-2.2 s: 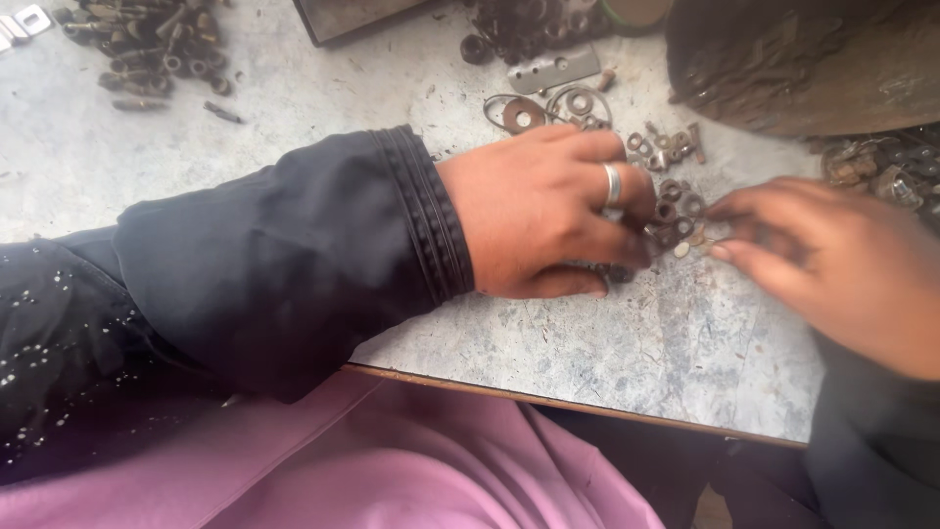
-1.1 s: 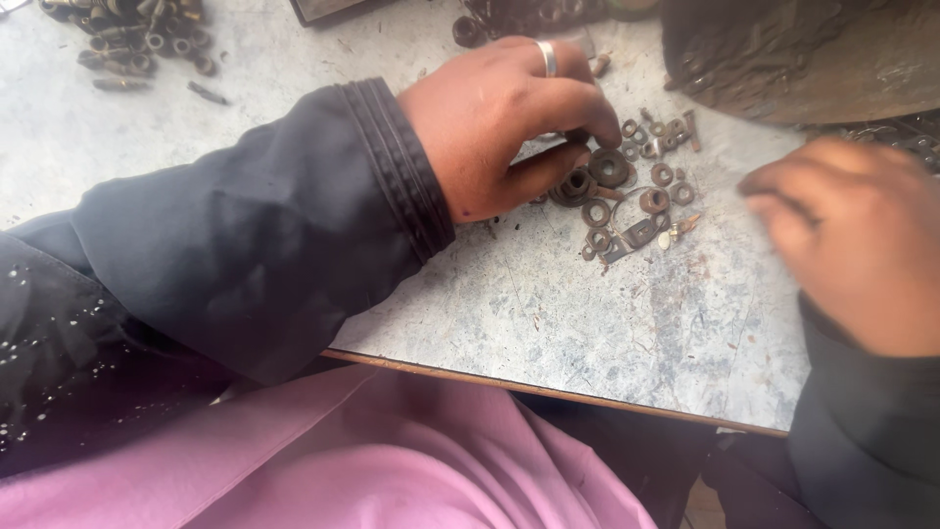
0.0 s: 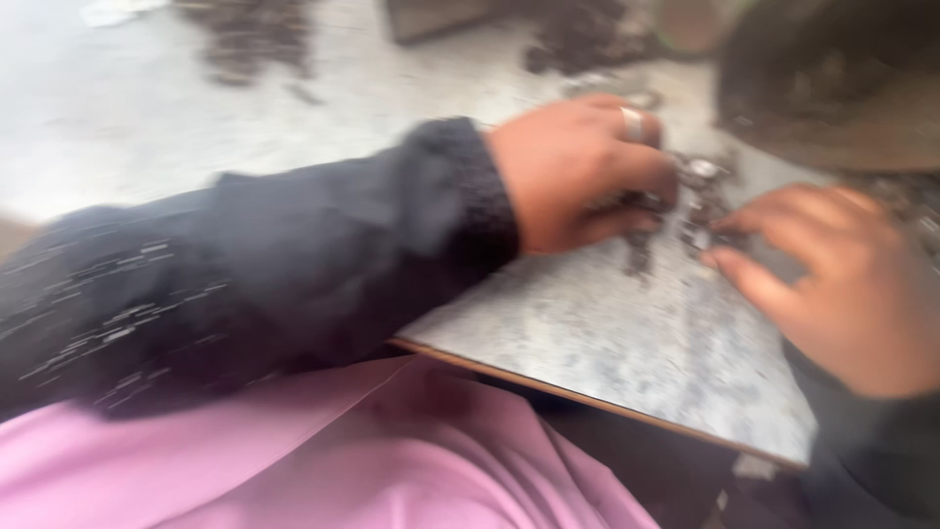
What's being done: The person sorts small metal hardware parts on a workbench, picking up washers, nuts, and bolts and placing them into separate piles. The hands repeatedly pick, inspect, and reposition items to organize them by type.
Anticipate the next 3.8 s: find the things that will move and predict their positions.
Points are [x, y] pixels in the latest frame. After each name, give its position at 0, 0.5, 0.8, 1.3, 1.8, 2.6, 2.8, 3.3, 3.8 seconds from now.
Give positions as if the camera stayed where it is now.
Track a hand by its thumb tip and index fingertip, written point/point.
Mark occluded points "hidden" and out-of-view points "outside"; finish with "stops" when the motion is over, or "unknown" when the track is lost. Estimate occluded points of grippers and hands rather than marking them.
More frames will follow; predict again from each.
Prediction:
square silver metal clip: [705, 240] [685, 225] [621, 169] outside outside [119, 42] stops
large reddish-brown washer: [574, 123] [574, 123] [574, 123] [574, 123] [574, 123] [551, 108] [546, 104] [532, 95] hidden
thin black rubber loop: [563, 118] [563, 118] [563, 118] [563, 118] [563, 118] [581, 138] [577, 134] [545, 110] [495, 72]
left hand: [641, 222]/[663, 198] [680, 248]/[713, 168] [661, 202]/[666, 178] outside [74, 34]/[63, 30] [572, 134]/[565, 117] [559, 122]/[555, 109] [516, 66]/[518, 67] [600, 162]/[660, 126]
right hand: [722, 256]/[740, 226] [717, 245]/[721, 234] [698, 221]/[706, 201] [732, 209]/[743, 176] [736, 218]/[727, 200] [738, 230]/[748, 208] [797, 227]/[809, 215] [774, 242]/[779, 227] [749, 243]/[762, 190]

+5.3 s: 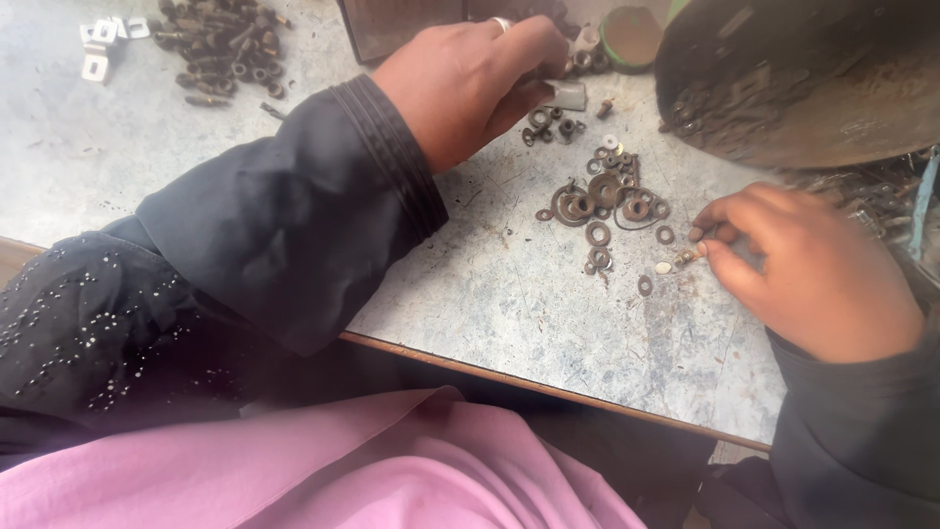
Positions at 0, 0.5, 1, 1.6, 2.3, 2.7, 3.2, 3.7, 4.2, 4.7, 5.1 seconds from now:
right hand: [707, 248]/[710, 230] [704, 248]/[710, 228] [702, 247]/[709, 228] [701, 225]/[690, 197] [917, 205]/[902, 191] outside [898, 211]/[885, 196] [738, 236]/[728, 221] [786, 222]/[772, 209] [756, 218]/[737, 204] [696, 207]/[640, 177]

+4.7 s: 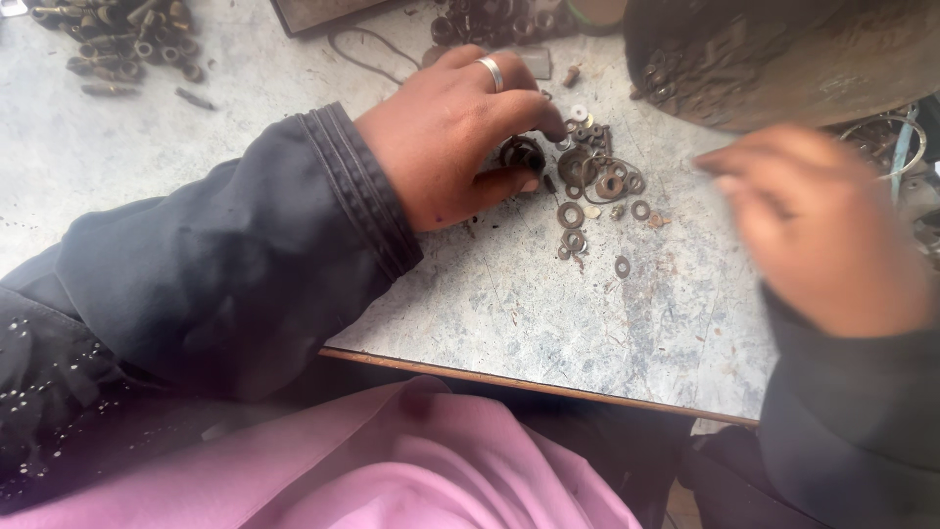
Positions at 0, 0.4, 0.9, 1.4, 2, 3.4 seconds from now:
rusty bolt: hidden hidden [620, 134] [642, 188] stops
left hand: [530, 180]/[555, 129] [512, 90]/[530, 65] [517, 133]/[542, 104] [522, 166]/[546, 132] [540, 216]/[593, 186] [560, 124]/[577, 101]
right hand: [732, 186]/[713, 172] [671, 178]/[612, 149] [674, 158]/[614, 122] [729, 157]/[667, 127] [666, 217]/[654, 188] [679, 213]/[678, 180]

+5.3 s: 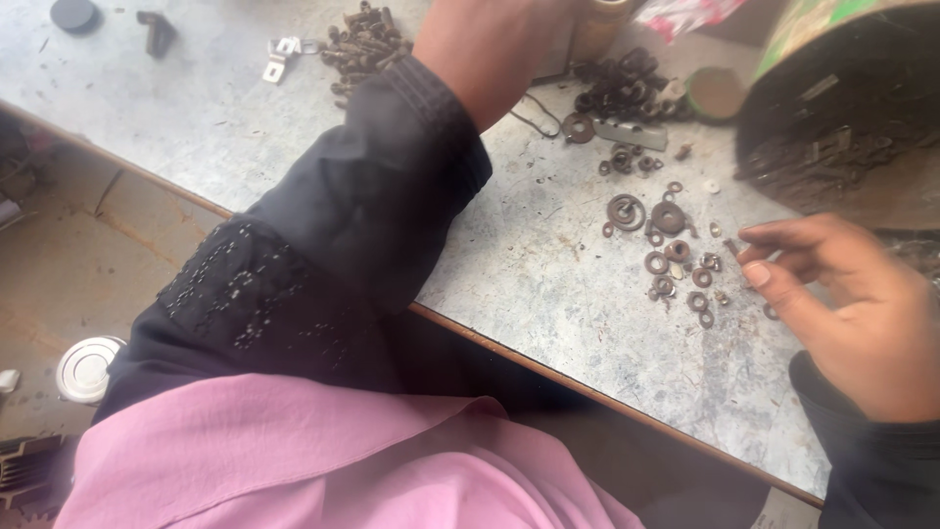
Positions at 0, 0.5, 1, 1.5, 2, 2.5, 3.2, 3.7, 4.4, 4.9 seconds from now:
thin black rubber loop: [538, 116] [538, 120] [623, 161] [758, 245] hidden hidden hidden hidden hidden hidden
rusty bolt: [733, 248] [733, 248] [733, 248] [733, 248] [733, 248] [733, 248] [697, 237] hidden hidden hidden
right hand: [749, 276]/[750, 240] [744, 279]/[741, 244] [721, 288]/[723, 236] [746, 276]/[759, 227] outside outside [704, 261]/[719, 242] [748, 264]/[764, 230] [735, 279]/[743, 261] [696, 273]/[709, 253]

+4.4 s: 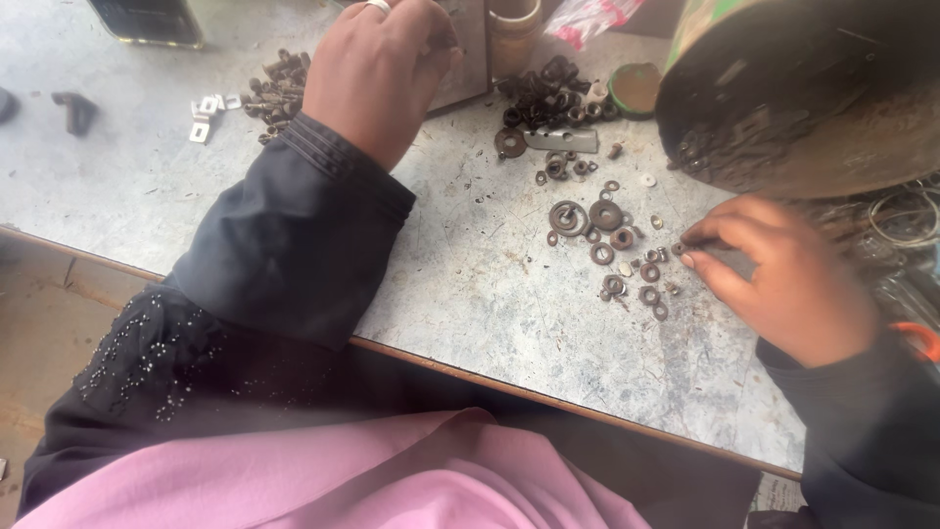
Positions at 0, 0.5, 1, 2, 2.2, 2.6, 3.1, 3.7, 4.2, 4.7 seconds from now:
left hand: [443, 48]/[435, 39] [586, 216]/[598, 195] [620, 242]/[624, 223] [564, 231]/[564, 209] [569, 258]/[571, 228] [571, 236]/[590, 216] [572, 240]/[595, 206] [625, 274]/[664, 225] [565, 169]/[604, 136] [547, 132]/[588, 114]
right hand: [689, 263]/[695, 244] [650, 264]/[659, 242] [649, 254]/[644, 214] [871, 275]/[878, 270] [746, 316]/[741, 302] [701, 320]/[657, 313] [714, 278]/[660, 263] [773, 192]/[735, 173] [697, 241]/[652, 203] [642, 205]/[613, 155]

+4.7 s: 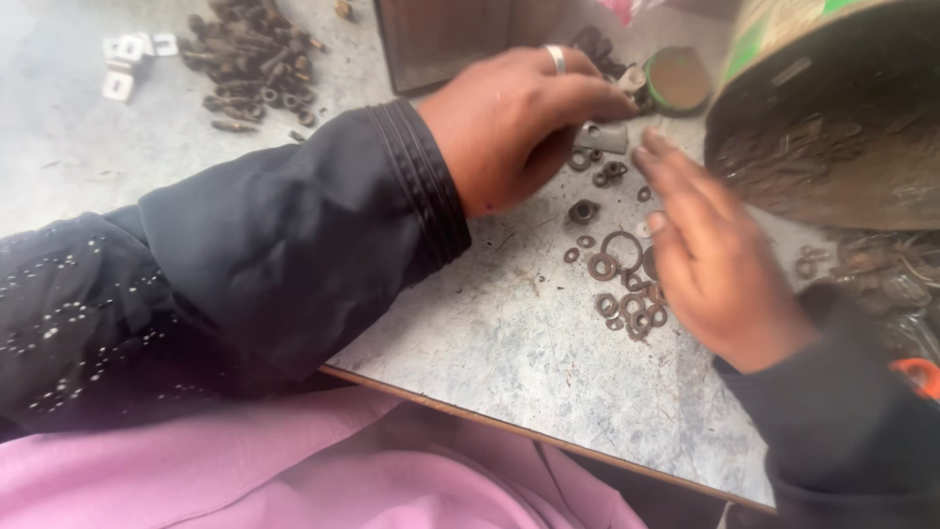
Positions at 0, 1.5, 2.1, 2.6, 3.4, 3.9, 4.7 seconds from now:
large dark washer: [655, 254] [655, 254] [655, 254] [655, 254] [723, 290] [734, 289] [734, 289]
left hand: [568, 126]/[621, 111] [593, 239]/[591, 211] [583, 244]/[605, 213] [569, 237]/[589, 219] [565, 235]/[590, 214] [573, 197]/[597, 177] [722, 128]/[675, 120]
right hand: [664, 221]/[641, 160] [614, 247]/[624, 213] [892, 308]/[891, 285] [835, 305]/[830, 275] [707, 272]/[701, 234] [584, 326]/[576, 277] [767, 239]/[760, 210]

